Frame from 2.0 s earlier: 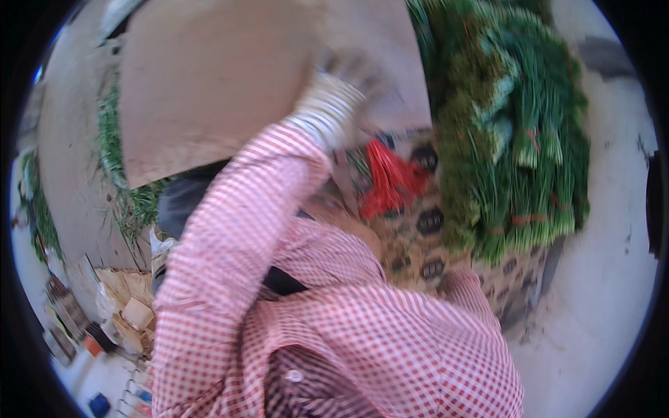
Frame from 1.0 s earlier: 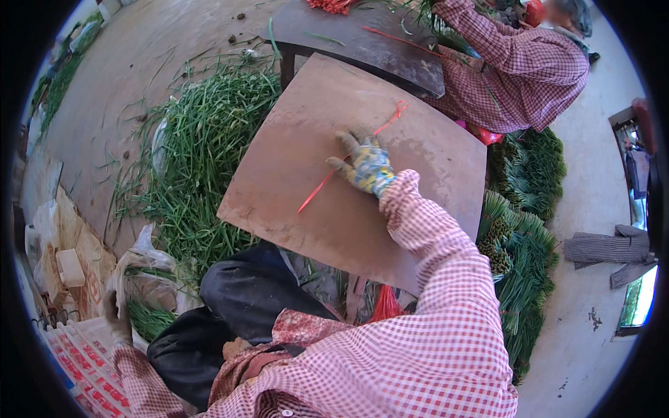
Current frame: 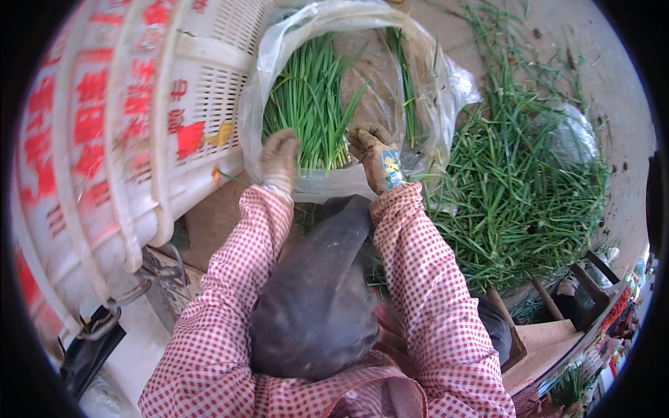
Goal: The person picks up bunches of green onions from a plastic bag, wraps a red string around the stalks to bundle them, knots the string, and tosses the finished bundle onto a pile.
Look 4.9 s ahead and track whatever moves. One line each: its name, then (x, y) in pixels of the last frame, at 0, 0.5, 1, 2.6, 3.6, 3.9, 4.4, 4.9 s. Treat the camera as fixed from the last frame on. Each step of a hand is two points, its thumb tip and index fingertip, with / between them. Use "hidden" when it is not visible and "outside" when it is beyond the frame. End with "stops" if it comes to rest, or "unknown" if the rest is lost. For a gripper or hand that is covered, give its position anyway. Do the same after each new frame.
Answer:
large bunch of green onions: (314, 102) (315, 108) (329, 96) (372, 84) (385, 88) (381, 85) (380, 83) (471, 117)
left hand: (294, 144)/(295, 138) (284, 153)/(279, 151) (315, 140)/(315, 140) (333, 170)/(333, 144) (375, 149)/(374, 138) (384, 151)/(392, 141) (393, 150)/(390, 141) (341, 129)/(340, 124)
right hand: (360, 134)/(357, 131) (319, 154)/(345, 140) (317, 160)/(335, 133) (399, 143)/(391, 138) (397, 145)/(392, 136) (383, 151)/(389, 133) (384, 165)/(379, 144) (496, 218)/(487, 189)

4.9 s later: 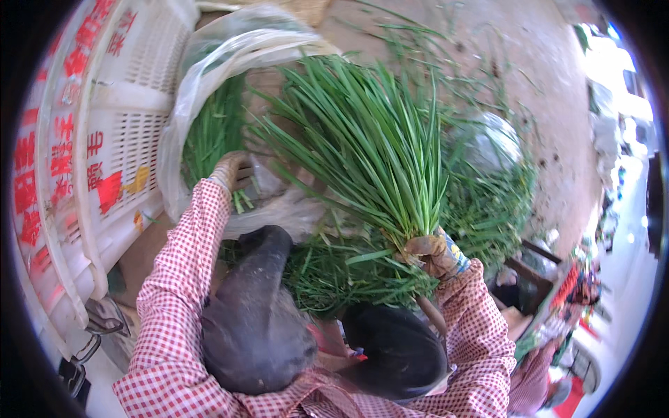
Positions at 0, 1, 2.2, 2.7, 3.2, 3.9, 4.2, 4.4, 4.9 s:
large bunch of green onions: (371, 152) (427, 301) (561, 405) (556, 383) (575, 362) (577, 387) (575, 392) (563, 386) (554, 392)
left hand: (250, 164)/(250, 158) (382, 283)/(422, 270) outside/(546, 390) (532, 401)/(555, 366) (514, 400)/(566, 359) (495, 355)/(491, 350) (393, 284)/(377, 272) (487, 334)/(470, 296) (407, 296)/(406, 282)
right hand: (407, 243)/(397, 214) (420, 346)/(436, 326) outside/(572, 399) (530, 396)/(562, 371) (600, 346)/(604, 326) unknown

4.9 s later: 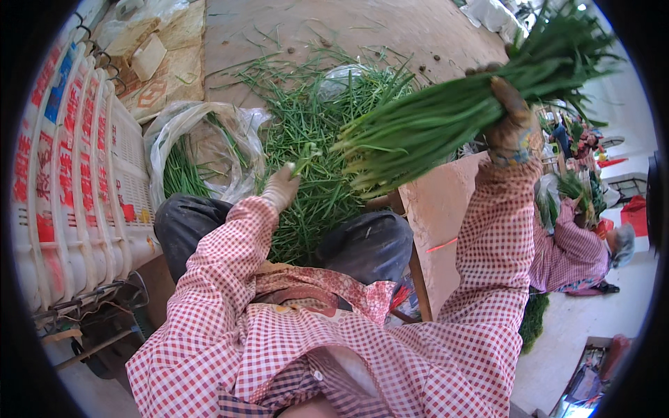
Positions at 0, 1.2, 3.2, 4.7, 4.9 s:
large bunch of green onions: (460, 110) (453, 119) (434, 101) (270, 141) (260, 121)
left hand: (305, 174)/(303, 170) (324, 169)/(319, 139) (306, 169)/(309, 157) (230, 84)/(250, 61) (218, 63)/(237, 62)
right hand: (494, 86)/(494, 57) (523, 75)/(508, 57) (479, 57)/(471, 48) (347, 131)/(337, 112) (406, 115)/(397, 107)

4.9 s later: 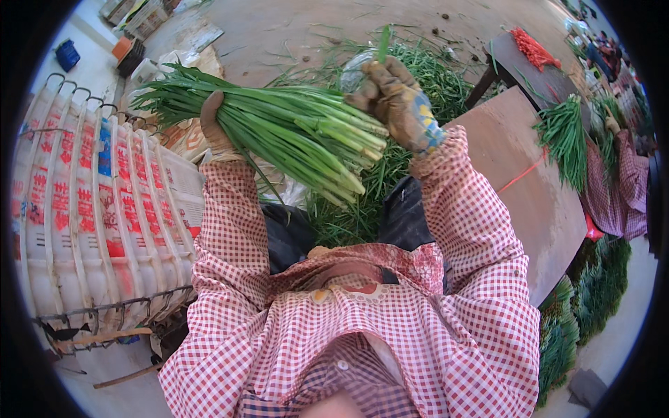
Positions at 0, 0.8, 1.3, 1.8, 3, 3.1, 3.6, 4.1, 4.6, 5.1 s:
large bunch of green onions: (270, 123) (254, 103) (218, 89) (274, 65) (264, 105) (332, 98) (488, 148) (495, 138) (492, 133) (496, 141)
left hand: (217, 93)/(234, 87) (215, 71)/(225, 67) (167, 69)/(173, 63) (219, 32)/(226, 27) (183, 72)/(205, 50) (262, 39)/(282, 28) (493, 120)/(494, 120) (499, 127)/(495, 117) (477, 189)/(471, 173) (475, 221)/(480, 210)
right hand: (377, 68)/(368, 65) (333, 133)/(335, 127) (369, 165)/(373, 157) (315, 157)/(314, 140) (408, 152)/(409, 141) (486, 157)/(483, 150) (600, 286)/(602, 277) (511, 204)/(537, 171) (509, 205)/(537, 172) (516, 211)/(544, 174)

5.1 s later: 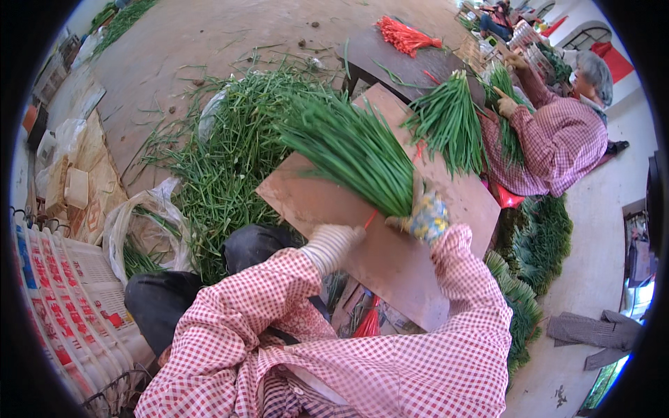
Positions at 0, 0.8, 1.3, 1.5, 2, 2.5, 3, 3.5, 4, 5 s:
red plastic string: (370, 219) hidden hidden hidden hidden hidden hidden hidden hidden (305, 210)
large bunch of green onions: (355, 155) (292, 151) stops
smaller bunch of green onions: (139, 258) (139, 258) (139, 258) (139, 258) (135, 267) (136, 251) (152, 224) (175, 137) (229, 110) (221, 111)
clear plastic bag: (148, 232) (148, 232) (148, 232) (148, 232) (148, 232) (148, 232) (123, 247) (132, 233) (193, 179) (101, 116)
left hand: (348, 249)/(352, 235) (127, 288)/(123, 283) (160, 302)/(156, 301) (160, 308)/(161, 311) (155, 284)/(159, 287) (154, 277)/(160, 282) (148, 283)/(133, 275) (114, 234)/(113, 232) (257, 218)/(257, 207) (65, 150)/(59, 149)
right hand: (396, 222)/(422, 173) (236, 130)/(246, 96) (167, 272)/(168, 272) (175, 280)/(177, 275) (155, 283)/(165, 276) (165, 264)/(168, 260) (183, 224)/(186, 228) (204, 170)/(204, 170) (253, 187)/(249, 163) (237, 187)/(238, 177)

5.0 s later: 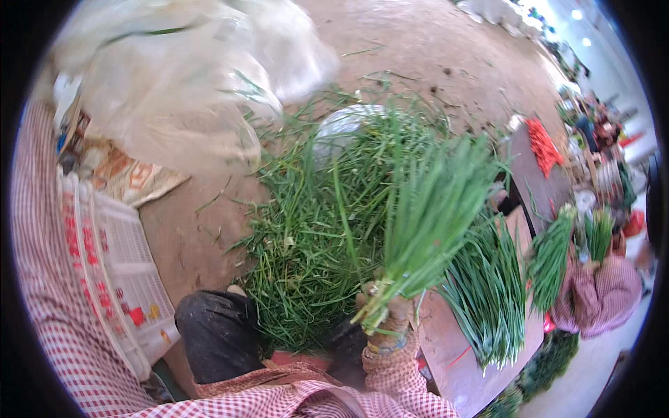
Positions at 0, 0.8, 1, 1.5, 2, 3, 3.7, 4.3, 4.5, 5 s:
smaller bunch of green onions: (431, 225) (230, 344) (209, 358) (289, 249) (341, 250) (447, 177) (559, 296) (478, 325) (481, 329) (475, 343)
clear plastic bag: (193, 73) (212, 96) stops
left hand: (127, 99)/(119, 91) (202, 300)/(257, 267) (211, 330)/(259, 275) (331, 311)/(297, 228) (301, 270)/(300, 253) (284, 312)/(291, 301) (276, 307)/(263, 275) (364, 342)/(367, 335) (409, 369)/(419, 356) (435, 352)/(445, 326)
right hand: (390, 297)/(383, 272) (297, 372)/(284, 319) (330, 318)/(326, 254) (280, 257)/(281, 167) (424, 93)/(414, 83) (603, 135)/(555, 91) unknown

